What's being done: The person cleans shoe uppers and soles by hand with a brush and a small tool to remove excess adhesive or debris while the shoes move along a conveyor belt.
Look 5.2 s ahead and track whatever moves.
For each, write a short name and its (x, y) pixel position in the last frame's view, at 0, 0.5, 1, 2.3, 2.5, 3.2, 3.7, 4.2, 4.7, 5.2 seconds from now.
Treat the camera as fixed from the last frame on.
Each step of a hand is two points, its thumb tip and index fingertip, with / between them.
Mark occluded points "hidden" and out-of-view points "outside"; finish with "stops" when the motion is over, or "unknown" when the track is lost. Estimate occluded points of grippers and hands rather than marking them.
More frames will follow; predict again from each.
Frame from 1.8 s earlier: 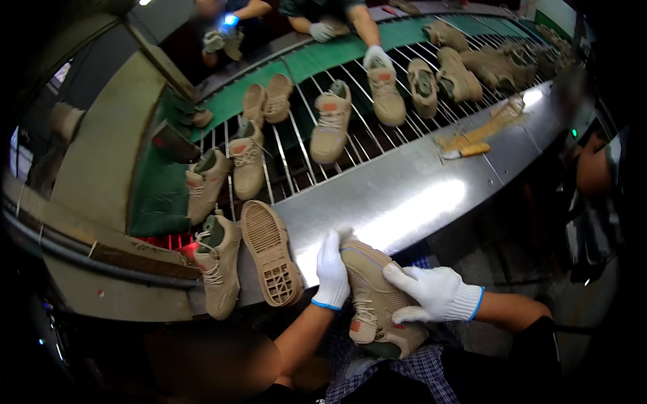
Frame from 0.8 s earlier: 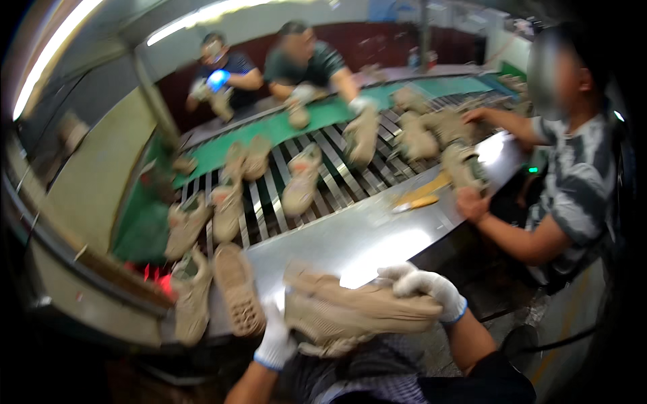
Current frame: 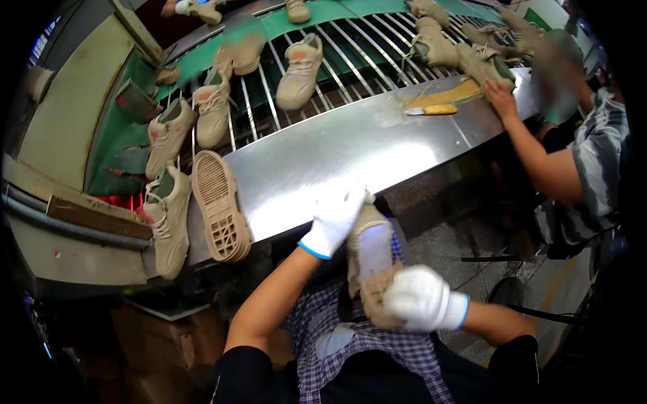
beige lace-up sneaker: (370, 252) (368, 236) (370, 256) (347, 184) (353, 177) (328, 159) (317, 171) (304, 176) (330, 177) (305, 184)
small knife with yellow handle: (432, 110) (432, 110) (432, 110) (407, 108) (355, 164) (358, 142) (360, 132) (359, 139) (360, 145) (404, 132)
left hand: (361, 191)/(363, 197) (385, 286)/(362, 253) (383, 279)/(356, 247) (325, 222)/(275, 190) (325, 213)/(286, 156) (305, 192)/(275, 154) (341, 159)/(315, 120) (280, 214)/(247, 169) (313, 183)/(299, 144) (336, 217)/(341, 182)
right hand: (391, 314)/(384, 298) (384, 285)/(385, 249) (384, 279)/(380, 233) (415, 122)/(414, 113) (359, 172)/(370, 159) (309, 211)/(320, 197) (358, 141)/(368, 128) (353, 149)/(355, 144) (363, 146)/(374, 140) (339, 129)/(333, 130)

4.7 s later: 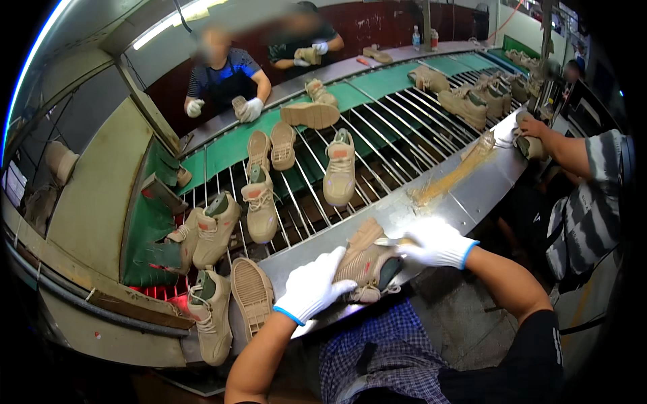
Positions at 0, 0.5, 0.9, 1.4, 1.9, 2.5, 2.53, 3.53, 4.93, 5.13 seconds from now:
beige lace-up sneaker: (366, 268) (342, 274) (340, 261) (340, 283) (426, 132) stops
beige lace-up sneaker: (211, 316) (211, 316) (211, 316) (211, 316) (215, 317) (225, 294) (225, 292) (396, 325) (373, 333) (379, 340)
tan rubber sole: (253, 298) (253, 298) (253, 298) (253, 298) (253, 298) (253, 298) (253, 298) (269, 307) hidden hidden
small knife with yellow handle: (394, 241) (425, 220) stops
left hand: (356, 284)/(340, 248) (376, 308)/(380, 280) (359, 290)/(349, 256) (332, 310)/(320, 280) (222, 353)/(198, 341) (230, 296)/(194, 290) (228, 290)/(194, 286) (244, 261)/(248, 258) (357, 322)/(339, 268) (361, 329)/(348, 286)
right hand: (398, 247)/(407, 236) (373, 226)/(367, 226) (374, 233)/(372, 228) (380, 265)/(356, 270) (377, 228)/(374, 227) (293, 354)/(274, 332) (294, 355)/(274, 334) (405, 301)/(387, 315) (385, 326)/(371, 319) (374, 318)/(369, 279)

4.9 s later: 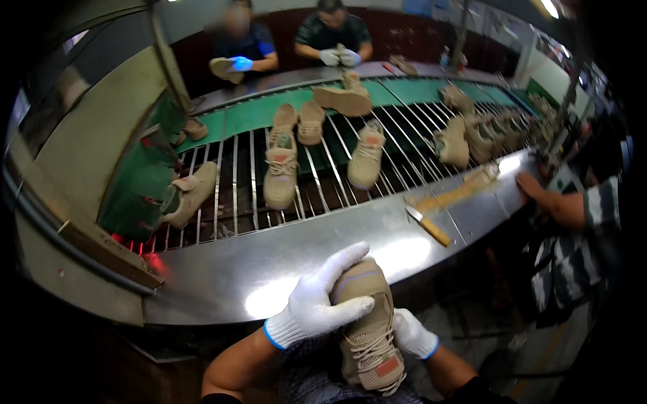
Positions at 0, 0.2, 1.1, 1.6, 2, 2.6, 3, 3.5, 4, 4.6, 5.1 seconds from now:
beige lace-up sneaker: (368, 325) (361, 339) (368, 351) (350, 337) (334, 344) (335, 346) (336, 353) (338, 353) (336, 351) (319, 325) (344, 343)
tan rubber sole: hidden hidden (387, 312) (359, 310) (338, 308) (371, 339) hidden hidden hidden (335, 350) (348, 384)
left hand: (369, 307)/(357, 248) (365, 317)/(353, 272) (359, 346)/(367, 299) (342, 353)/(309, 284) (326, 329)/(322, 290) (324, 317)/(316, 284) (336, 298)/(334, 295) (333, 289)/(329, 291) (300, 280)/(303, 265) (301, 282)/(322, 302) (337, 292)/(345, 300)
right hand: (387, 318)/(366, 311) (382, 307)/(378, 267) (399, 324)/(389, 285) (379, 296)/(353, 281) (336, 356)/(360, 305) (324, 289)/(330, 288) (334, 341)/(353, 301) (342, 348)/(336, 311) (315, 325)/(308, 270) (350, 376)/(353, 333) (362, 394)/(351, 377)

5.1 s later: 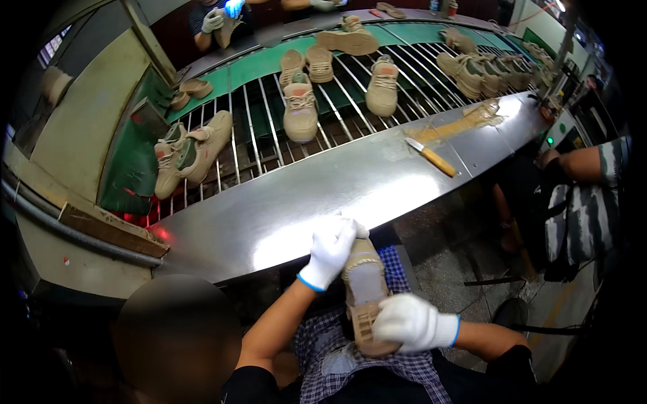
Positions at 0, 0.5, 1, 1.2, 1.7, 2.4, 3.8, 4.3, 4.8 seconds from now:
beige lace-up sneaker: (365, 278) (356, 256) (358, 271) (372, 276) (303, 226) (294, 185) (290, 221) (309, 212) (271, 229)
tan rubber sole: (372, 328) (373, 291) (369, 292) (384, 298) (302, 202) (292, 161) (283, 193) (318, 182) (258, 208)
small knife with yellow handle: (432, 158) (432, 158) (432, 158) (432, 158) (411, 152) hidden (316, 205) (333, 190) (406, 139)
left hand: (353, 226)/(361, 235) (374, 309)/(352, 279) (367, 309)/(338, 268) (336, 286)/(315, 247) (280, 240)/(254, 241) (291, 220)/(266, 186) (279, 252)/(254, 209) (294, 225)/(295, 184) (204, 231)/(202, 227)
right hand: (387, 337)/(375, 317) (374, 311)/(376, 269) (378, 314)/(370, 260) (381, 322)/(371, 282) (420, 172)/(411, 153) (293, 235)/(299, 224) (326, 220)/(337, 207) (330, 208)/(326, 193) (294, 186)/(285, 190)

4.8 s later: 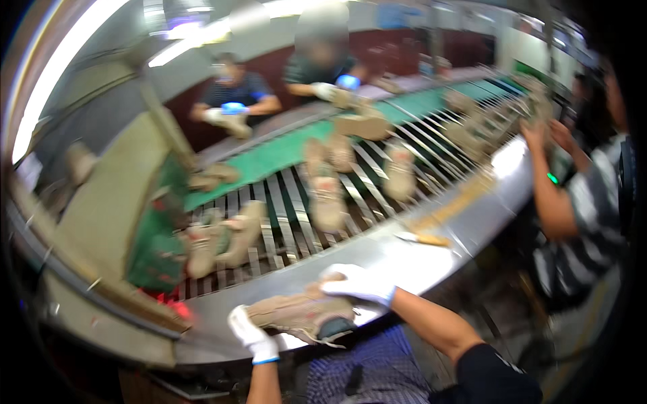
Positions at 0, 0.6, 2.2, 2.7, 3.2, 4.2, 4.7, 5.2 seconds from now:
beige lace-up sneaker: (303, 318) (430, 149) hidden hidden hidden (447, 158) stops
tan rubber sole: (293, 301) (441, 149) hidden hidden hidden hidden hidden hidden
beige lace-up sneaker: (399, 172) (399, 172) hidden hidden (355, 282) (394, 345) (399, 372) (396, 376)
tan rubber sole: (341, 151) (341, 151) (341, 151) (341, 151) (341, 151) (292, 298) (369, 337) (381, 342)
left hand: (245, 313)/(242, 310) (304, 199)/(299, 180) (218, 384)/(201, 375) (250, 306)/(243, 287) (323, 325)/(338, 310) (274, 256)/(282, 250) (362, 348)/(358, 322) (378, 370)/(374, 327)
right hand: (324, 286)/(318, 287) (452, 142)/(438, 150) unknown

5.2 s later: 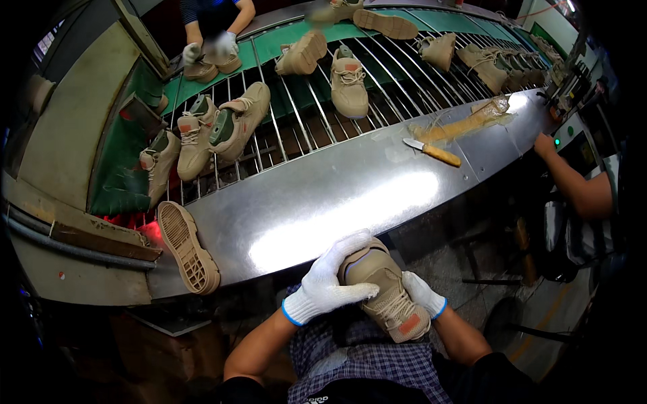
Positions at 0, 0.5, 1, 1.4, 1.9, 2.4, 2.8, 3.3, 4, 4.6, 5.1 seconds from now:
beige lace-up sneaker: (387, 295) (382, 287) (339, 311) (354, 315) (380, 301) (375, 306) (366, 309) (363, 308) (312, 305) (319, 300) (312, 302)
tan rubber sole: (364, 250) (361, 238) (320, 254) (346, 249) (379, 241) (380, 248) (366, 258) (365, 262) (310, 251) (340, 262) (320, 260)
left hand: (372, 293)/(364, 238) (371, 277)/(348, 216) (322, 294)/(305, 236) (346, 274)/(333, 214) (358, 276)/(349, 258) (367, 285)/(366, 251) (347, 295)/(342, 253) (341, 301)/(342, 255) (278, 235)/(291, 235) (291, 229)/(301, 236) (295, 225)/(298, 239)
right hand: (397, 274)/(376, 280) (400, 263)/(372, 265) (360, 284)/(351, 237) (345, 279)/(319, 255) (390, 257)/(379, 217) (389, 278)/(375, 236) (379, 281)/(363, 240) (383, 271)/(367, 237) (307, 309)/(323, 256) (330, 251)/(326, 227) (334, 290)/(322, 250)

